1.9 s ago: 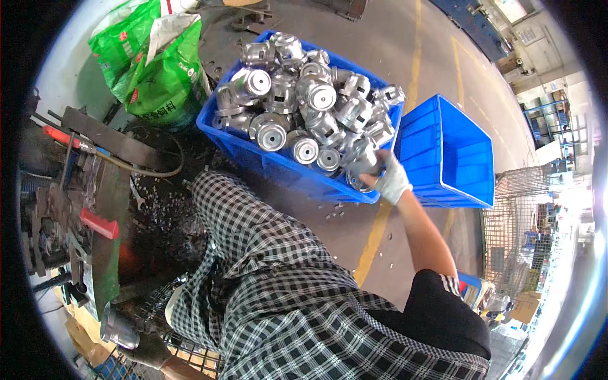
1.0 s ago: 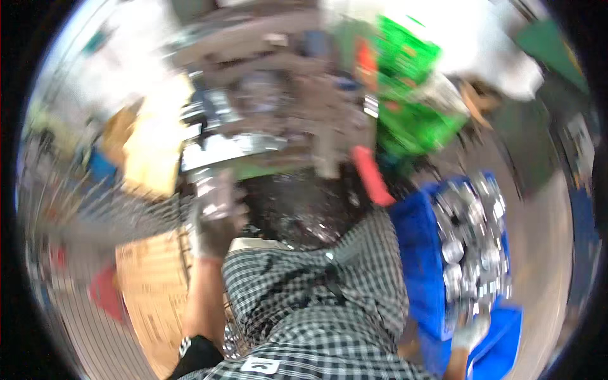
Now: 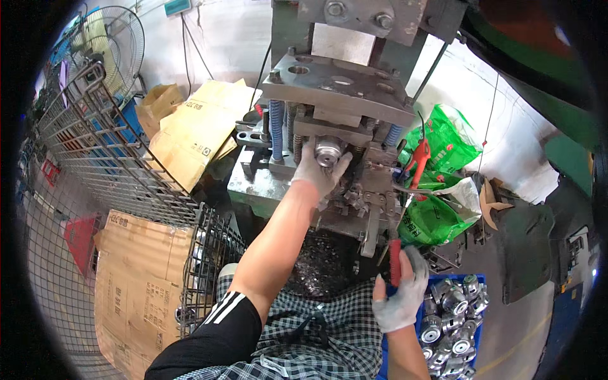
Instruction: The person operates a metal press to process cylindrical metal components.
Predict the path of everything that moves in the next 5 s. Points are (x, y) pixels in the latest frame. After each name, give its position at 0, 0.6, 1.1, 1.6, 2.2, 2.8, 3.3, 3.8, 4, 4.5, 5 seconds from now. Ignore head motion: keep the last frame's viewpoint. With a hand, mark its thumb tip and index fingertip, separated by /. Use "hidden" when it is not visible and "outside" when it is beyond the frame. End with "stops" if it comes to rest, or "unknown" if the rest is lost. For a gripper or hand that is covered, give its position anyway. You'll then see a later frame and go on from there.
red-handled clamp lever: (395, 261) (436, 198) (442, 190) (421, 221) (400, 262) (400, 262) (400, 262) (400, 262) (400, 262) (401, 253) (415, 204)
cylindrical metal component: (328, 153) (314, 160) (314, 160) (314, 160) (319, 153) (399, 317) (487, 310) hidden hidden hidden hidden
cylindrical metal component: hidden hidden (192, 308) (171, 310) (142, 312) (164, 254) (221, 239) (301, 188) (328, 167) (336, 147) (331, 153)
left hand: (347, 167)/(334, 141) (152, 249)/(174, 250) (190, 324)/(178, 304) (196, 317)/(197, 313) (143, 300)/(148, 289) (164, 265)/(180, 252) (223, 246)/(234, 232) (293, 190)/(306, 186) (329, 181)/(328, 174) (351, 157)/(332, 158) (206, 229)/(217, 227)
right hand: (383, 278)/(405, 250) (437, 196)/(438, 180) (441, 191)/(444, 171) (427, 228)/(438, 211) (344, 145)/(322, 140) (389, 326)/(396, 311) (471, 307)/(479, 305) (452, 289)/(467, 274) (417, 281)/(437, 256) (377, 268)/(399, 235) (409, 206)/(413, 185)

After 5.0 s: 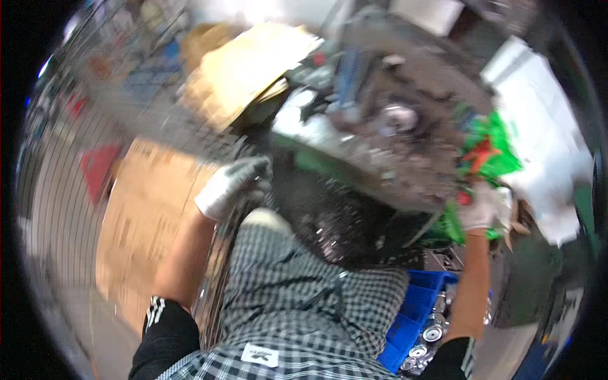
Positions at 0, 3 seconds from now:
red-handled clamp lever: (465, 198) (394, 184)
cylindrical metal component: (399, 118) (465, 353)
left hand: (253, 164)/(263, 164) (280, 195)/(315, 192)
right hand: (460, 197)/(471, 178) (470, 354)/(470, 356)

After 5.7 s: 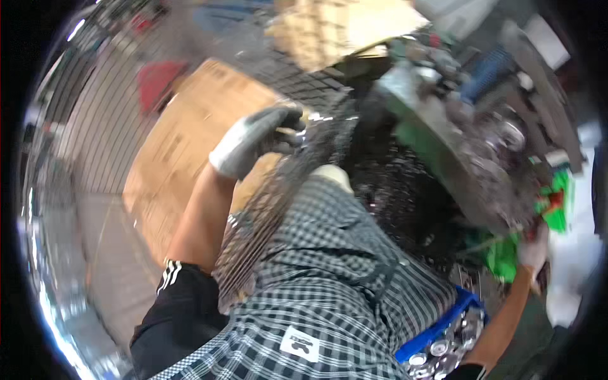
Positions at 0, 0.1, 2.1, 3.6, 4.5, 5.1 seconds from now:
red-handled clamp lever: (531, 233) (531, 235) (499, 272) stops
cylindrical metal component: (508, 135) (508, 135) (433, 288) outside (407, 376) outside
cylindrical metal component: hidden hidden (305, 149) (362, 164) (352, 171) (364, 170)
left hand: (285, 116)/(304, 117) (252, 114)/(268, 115) (276, 138)/(305, 141) (351, 148)/(365, 148) (342, 154)/(355, 155) (346, 153)/(360, 155)
right hand: (521, 226)/(534, 215) (528, 234)/(539, 222) (430, 297)/(443, 290) outside (392, 379)/(411, 377) outside

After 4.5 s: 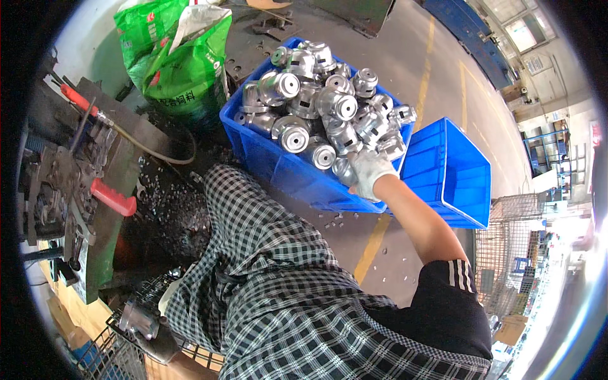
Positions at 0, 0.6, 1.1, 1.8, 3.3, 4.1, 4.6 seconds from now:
red-handled clamp lever: (113, 198) (113, 198) (113, 198) (116, 181) (133, 168) (120, 182) (120, 182)
cylindrical metal component: (353, 168) (388, 162) hidden hidden hidden hidden (388, 170)
cylindrical metal component: (139, 321) (135, 308) (64, 246) (48, 213) (48, 213) (64, 220) (352, 102)
cylindrical metal component: hidden hidden hidden hidden (187, 364) outside (119, 324)
left hand: (133, 331)/(132, 311) (132, 324)/(130, 305) (60, 249)/(66, 233) (64, 238)/(63, 223) (184, 365)/(179, 353) outside/(158, 370) (119, 336)/(112, 317)
right hand: (357, 191)/(356, 159) (382, 150)/(402, 138) (239, 140)/(225, 111) (143, 184)/(104, 147) (154, 141)/(161, 131) (74, 190)/(69, 209) (349, 125)/(369, 97)

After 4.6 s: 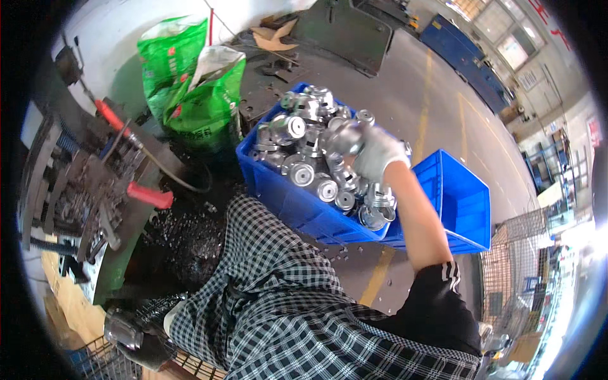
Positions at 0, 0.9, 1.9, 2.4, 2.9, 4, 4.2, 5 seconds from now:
red-handled clamp lever: (150, 196) (150, 196) (140, 191) (135, 164) (127, 150) (141, 213) stops
cylindrical metal component: (123, 331) (90, 280) (74, 207) (67, 215) (67, 215) (67, 215) (67, 215) (126, 257)
left hand: (121, 343)/(116, 325) (82, 283)/(87, 261) (66, 209)/(75, 198) (78, 265)/(90, 244) (135, 350)/(141, 333) (116, 324)/(124, 311) (126, 336)/(135, 320) (131, 346)/(138, 330)
right hand: (345, 160)/(361, 135) (308, 110)/(309, 98) (170, 202)/(153, 165) (153, 148)/(129, 122) (140, 144)/(129, 129) (171, 185)/(170, 204) (99, 190)/(90, 218) (124, 246)/(126, 252)

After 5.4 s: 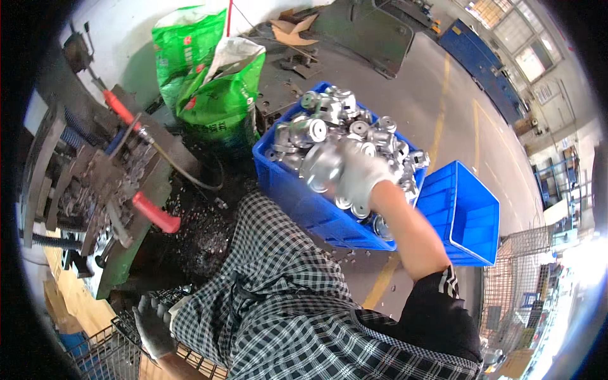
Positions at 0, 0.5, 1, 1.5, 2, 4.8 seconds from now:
red-handled clamp lever: (156, 213) (156, 213) (156, 213) (156, 213) (153, 209) (183, 189)
cylindrical metal component: (323, 167) (352, 103) hidden hidden hidden hidden
cylindrical metal component: hidden hidden hidden (168, 321) (137, 362) (82, 198)
left hand: (134, 307)/(144, 294) (159, 321)/(152, 307) outside (162, 324)/(167, 324) (126, 371)/(123, 351) outside/(133, 361)
right hand: (332, 181)/(338, 155) (351, 119)/(356, 108) (339, 114)/(334, 106) (205, 143)/(201, 115) (165, 226)/(140, 185) (160, 193)/(162, 205)

